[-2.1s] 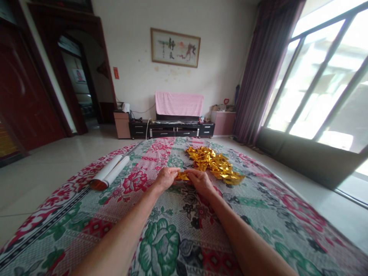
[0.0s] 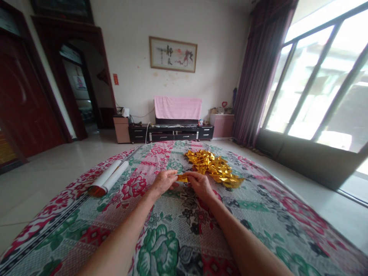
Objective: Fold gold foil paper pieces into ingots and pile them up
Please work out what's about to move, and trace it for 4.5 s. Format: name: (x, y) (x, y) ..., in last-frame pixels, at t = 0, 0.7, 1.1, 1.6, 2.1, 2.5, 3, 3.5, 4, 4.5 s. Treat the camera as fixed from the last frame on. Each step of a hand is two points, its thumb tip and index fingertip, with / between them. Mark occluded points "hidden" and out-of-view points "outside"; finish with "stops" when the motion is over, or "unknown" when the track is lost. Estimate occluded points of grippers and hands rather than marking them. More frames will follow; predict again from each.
left hand: (178, 177)/(178, 171) (177, 176)/(179, 172) (177, 175)/(181, 172) (177, 176)/(182, 173) (178, 175)/(182, 175) stops
right hand: (189, 177)/(183, 175) (188, 174)/(183, 172) (188, 175)/(182, 174) (187, 175)/(183, 179) (187, 175)/(183, 181) stops

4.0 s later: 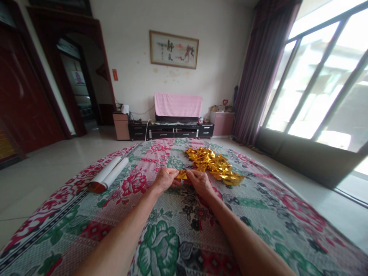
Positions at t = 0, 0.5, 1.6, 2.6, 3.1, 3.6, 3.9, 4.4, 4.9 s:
left hand: (179, 172)/(182, 175) (178, 171)/(182, 175) (179, 171)/(182, 174) (177, 167)/(179, 175) (174, 166)/(176, 174) (173, 166)/(174, 174) (173, 165)/(174, 173) (173, 174)/(178, 168) (176, 174)/(179, 174)
right hand: (188, 172)/(184, 179) (188, 172)/(185, 179) (188, 172)/(186, 180) (191, 168)/(185, 169) (193, 167)/(185, 174) (192, 173)/(188, 170) (190, 175)/(186, 173) (194, 175)/(190, 173) (203, 174)/(198, 163)

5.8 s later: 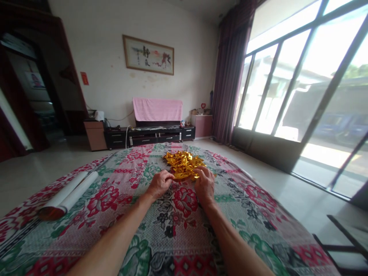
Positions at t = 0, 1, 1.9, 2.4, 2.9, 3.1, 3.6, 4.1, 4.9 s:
curled stack of white-backed gold foil sheets: (70, 194) (70, 194) (70, 194) (70, 194) (70, 194) (70, 194) (70, 194) (70, 194) (75, 188)
left hand: (170, 179)/(175, 179) (171, 177)/(175, 176) (171, 176)/(176, 174) (171, 175)/(175, 170) (160, 177)/(165, 175) (150, 183)/(155, 182) (135, 191)/(138, 191) (95, 183)/(99, 177) (63, 200)/(62, 189)
right hand: (200, 177)/(194, 172) (192, 180)/(187, 172) (191, 181)/(187, 174) (192, 181)/(186, 172) (183, 187)/(176, 188) (178, 193)/(172, 195) (177, 194)/(170, 194) (127, 200)/(120, 200) (121, 199)/(112, 201)

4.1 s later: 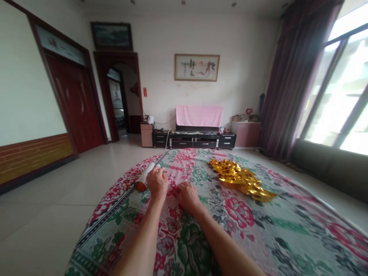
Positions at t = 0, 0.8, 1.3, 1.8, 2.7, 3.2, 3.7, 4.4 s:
curled stack of white-backed gold foil sheets: (147, 176) (150, 174) (166, 166) (185, 172) (185, 170) (181, 173) (179, 172) (178, 173)
left hand: (163, 173)/(165, 169) (144, 180)/(143, 173) (158, 176)/(156, 168) (175, 178)/(175, 170) (177, 173)/(178, 172) (171, 171)/(173, 170) (169, 170)/(169, 174) (171, 167)/(172, 173)
right hand: (183, 194)/(177, 192) (179, 191)/(172, 191) (185, 180)/(182, 176) (197, 171)/(191, 169) (186, 175)/(189, 166) (186, 179)/(183, 178) (179, 183)/(181, 181) (182, 180)/(181, 183)

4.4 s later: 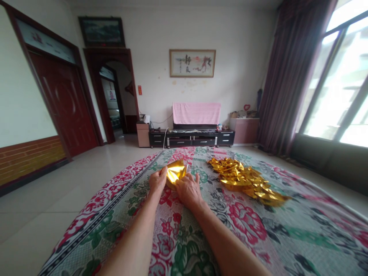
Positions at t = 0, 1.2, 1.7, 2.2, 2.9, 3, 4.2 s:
curled stack of white-backed gold foil sheets: (174, 175) (164, 167) (163, 167) (161, 168) (160, 169) stops
single white-backed gold foil sheet: (182, 171) (189, 164) hidden hidden (200, 178) (200, 178) (196, 178)
left hand: (165, 169)/(167, 175) (159, 174)/(161, 172) (157, 176)/(155, 169) (156, 177)/(152, 167) (156, 177)/(151, 167) (156, 177)/(151, 167) (187, 180)/(191, 171)
right hand: (178, 184)/(177, 187) (191, 172)/(187, 173) unknown

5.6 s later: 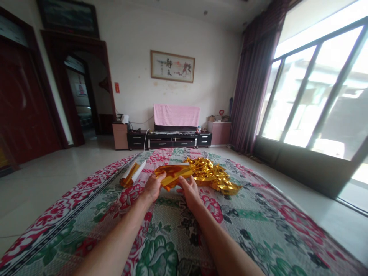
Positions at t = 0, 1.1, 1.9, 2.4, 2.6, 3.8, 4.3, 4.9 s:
single white-backed gold foil sheet: (174, 174) (173, 168) (167, 169) (168, 171) (167, 173) (171, 172) (172, 183) (171, 186)
left hand: (168, 173)/(170, 169) (168, 171)/(168, 171) (164, 172)/(164, 173) (162, 172)/(162, 173) (161, 174)/(162, 175) (167, 174)/(169, 173) (165, 187)/(168, 182) (161, 193)/(169, 187)

